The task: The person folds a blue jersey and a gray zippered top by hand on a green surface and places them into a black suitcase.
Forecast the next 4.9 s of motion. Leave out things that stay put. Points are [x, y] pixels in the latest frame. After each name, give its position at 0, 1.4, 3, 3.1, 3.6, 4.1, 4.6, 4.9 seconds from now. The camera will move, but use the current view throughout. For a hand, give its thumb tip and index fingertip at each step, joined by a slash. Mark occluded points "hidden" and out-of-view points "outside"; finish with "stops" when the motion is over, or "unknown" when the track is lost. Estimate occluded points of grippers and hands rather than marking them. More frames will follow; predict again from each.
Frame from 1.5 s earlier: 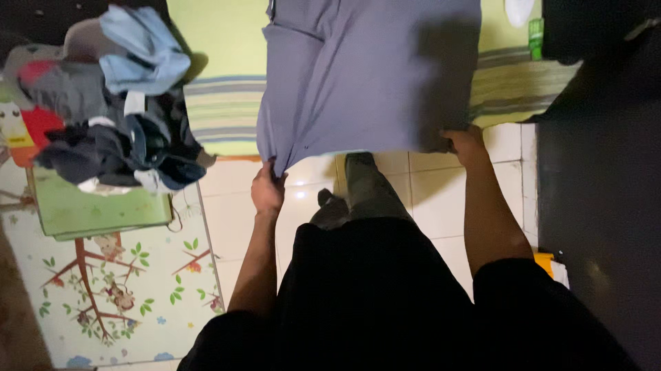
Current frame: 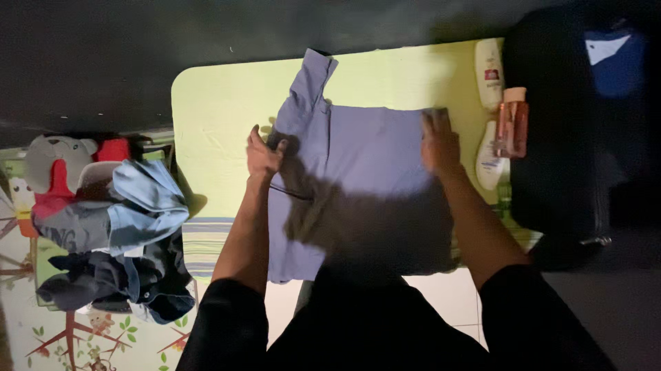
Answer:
gray zippered top: [359, 191] [346, 177] [389, 107] [349, 125] [345, 198] [343, 194] [355, 186] [356, 193]
left hand: [286, 144]/[258, 129] [265, 138]/[230, 128] [127, 123]/[98, 92] [188, 194]/[183, 191] [248, 268]/[252, 257] [267, 283]/[256, 262] [291, 158]/[292, 147] [270, 135]/[261, 124]
right hand: [423, 140]/[425, 115] [415, 144]/[423, 121] [561, 122]/[552, 108] [523, 192]/[512, 186] [448, 279]/[450, 277] [446, 269]/[452, 267] [379, 152]/[371, 136] [407, 125]/[402, 107]

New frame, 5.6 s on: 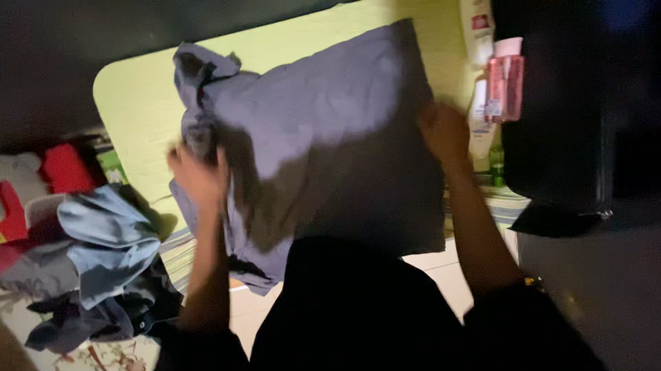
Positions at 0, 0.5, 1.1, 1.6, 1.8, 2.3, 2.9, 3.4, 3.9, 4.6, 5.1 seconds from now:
gray zippered top: [318, 160] [319, 169] [322, 174] [326, 181] [324, 182] [317, 189] [320, 188] [322, 203] [325, 227] [332, 204] [324, 178]
left hand: [221, 150]/[178, 139] [227, 280]/[228, 277] [228, 289]/[240, 289] [234, 290]/[240, 282] [259, 287]/[248, 285] [258, 296]/[239, 293] [260, 288]/[257, 283] [253, 297]/[246, 291] [248, 316]/[246, 313] [212, 276]/[217, 262] [258, 219]/[226, 205]
right hand: [421, 114]/[428, 115] [434, 225]/[443, 227] [446, 246]/[452, 248] [449, 253]/[459, 247] [450, 252]/[457, 252] [442, 258]/[450, 257] [384, 262]/[391, 253] [433, 247]/[442, 245] [447, 265]/[450, 265] [463, 221]/[476, 217] [398, 195]/[403, 174]

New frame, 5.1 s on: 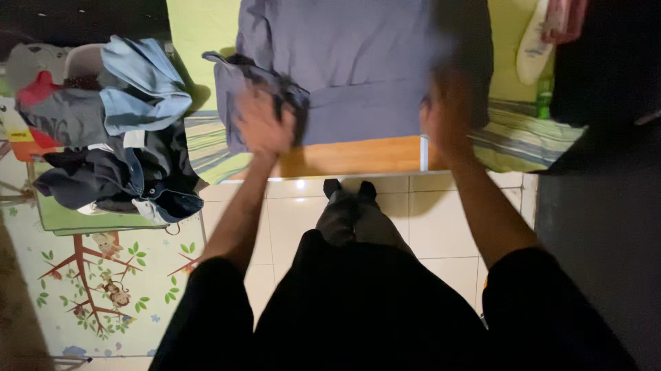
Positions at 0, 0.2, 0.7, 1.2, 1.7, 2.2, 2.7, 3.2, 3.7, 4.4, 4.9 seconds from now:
gray zippered top: [359, 57] [362, 62] [361, 55] [364, 53] [357, 62] [357, 62] [357, 62] [357, 62] [368, 45] [357, 63] [365, 51]
green striped table cloth: [362, 46] [362, 46] [362, 54] [364, 59] [362, 67] [356, 76] [364, 62] [365, 63] [362, 55] stops
left hand: [286, 107]/[259, 85] [314, 143]/[304, 113] [333, 147]/[335, 127] [324, 102]/[332, 92] [336, 156]/[335, 145] [295, 176]/[291, 164] [277, 202]/[273, 193] [245, 190]/[245, 196] [247, 106]/[246, 78] [256, 160]/[248, 161] [250, 112]/[234, 87]
right hand: [425, 103]/[434, 71] [411, 136]/[412, 109] [391, 155]/[390, 153] [363, 155]/[362, 143] [394, 176]/[395, 167] [446, 153]/[448, 146] [461, 202]/[459, 194] [489, 175]/[489, 182] [448, 88]/[448, 75] [463, 133]/[475, 131] [460, 90]/[458, 73]

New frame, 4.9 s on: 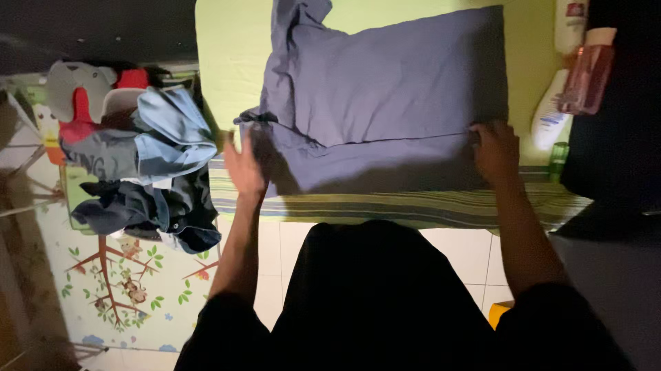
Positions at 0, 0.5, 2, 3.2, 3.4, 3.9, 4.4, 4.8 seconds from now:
gray zippered top: [384, 111] [384, 110] [372, 117] [366, 120] [358, 123] [365, 122] [361, 115] [373, 113]
left hand: [262, 153]/[247, 129] [285, 111]/[273, 112] [269, 141]/[250, 127] [281, 180]/[265, 164] [264, 162]/[270, 163] [271, 177]/[259, 169] [259, 179]/[241, 162] [340, 178]/[326, 147]
right hand: [476, 148]/[476, 132] [336, 152]/[340, 129] [318, 122]/[317, 125] [299, 114]/[284, 96] [285, 163]/[263, 166] [305, 179]/[302, 161] [313, 175]/[321, 154] [432, 158]/[436, 150]

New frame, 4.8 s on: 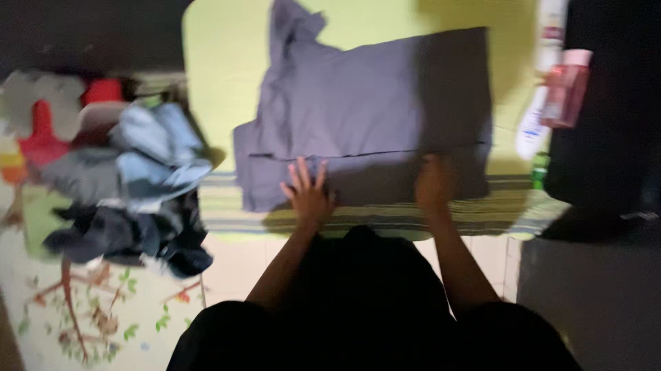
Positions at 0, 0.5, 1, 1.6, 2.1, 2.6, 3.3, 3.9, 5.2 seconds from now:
gray zippered top: [370, 126] [373, 132] [367, 133] [376, 122] [382, 110] [376, 141] [377, 144] [374, 146] [382, 146]
left hand: [336, 190]/[322, 159] [340, 192]/[321, 161] [347, 202]/[333, 171] [264, 70]/[251, 27] [264, 52]/[261, 43] [275, 143]/[272, 128] [314, 134]/[309, 100] [348, 136]/[330, 108] [286, 133]/[274, 122]
right hand: [426, 167]/[429, 160] [479, 156]/[490, 152] [467, 187]/[486, 182] [457, 43]/[454, 28] [476, 41]/[477, 37] [484, 124]/[479, 122] [450, 132]/[449, 124] [393, 135]/[397, 104] [455, 146]/[459, 133]

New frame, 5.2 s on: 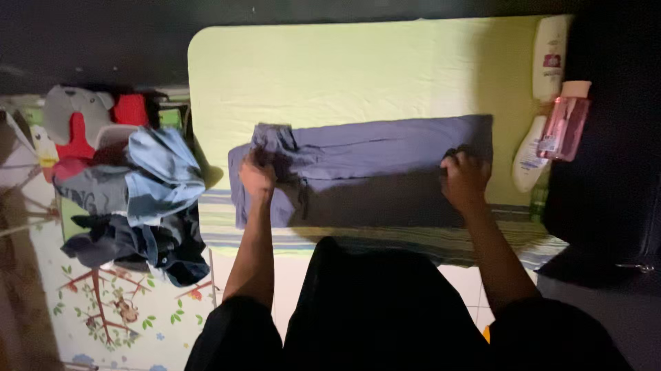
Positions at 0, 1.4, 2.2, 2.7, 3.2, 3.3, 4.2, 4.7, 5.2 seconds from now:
left hand: [270, 159]/[261, 147] [258, 146]/[260, 148] [245, 141]/[247, 150] [256, 165]/[244, 149] [266, 223]/[268, 205] [267, 224]/[274, 207] [271, 174]/[264, 161] [267, 185]/[262, 183] [266, 211]/[265, 194]
right hand: [439, 179]/[444, 165] [295, 205]/[297, 200] [450, 143]/[476, 118] [351, 169]/[357, 156] [303, 210]/[302, 201] [309, 205]/[309, 199] [327, 151]/[327, 147] [338, 161]/[337, 148] [332, 205]/[331, 207]

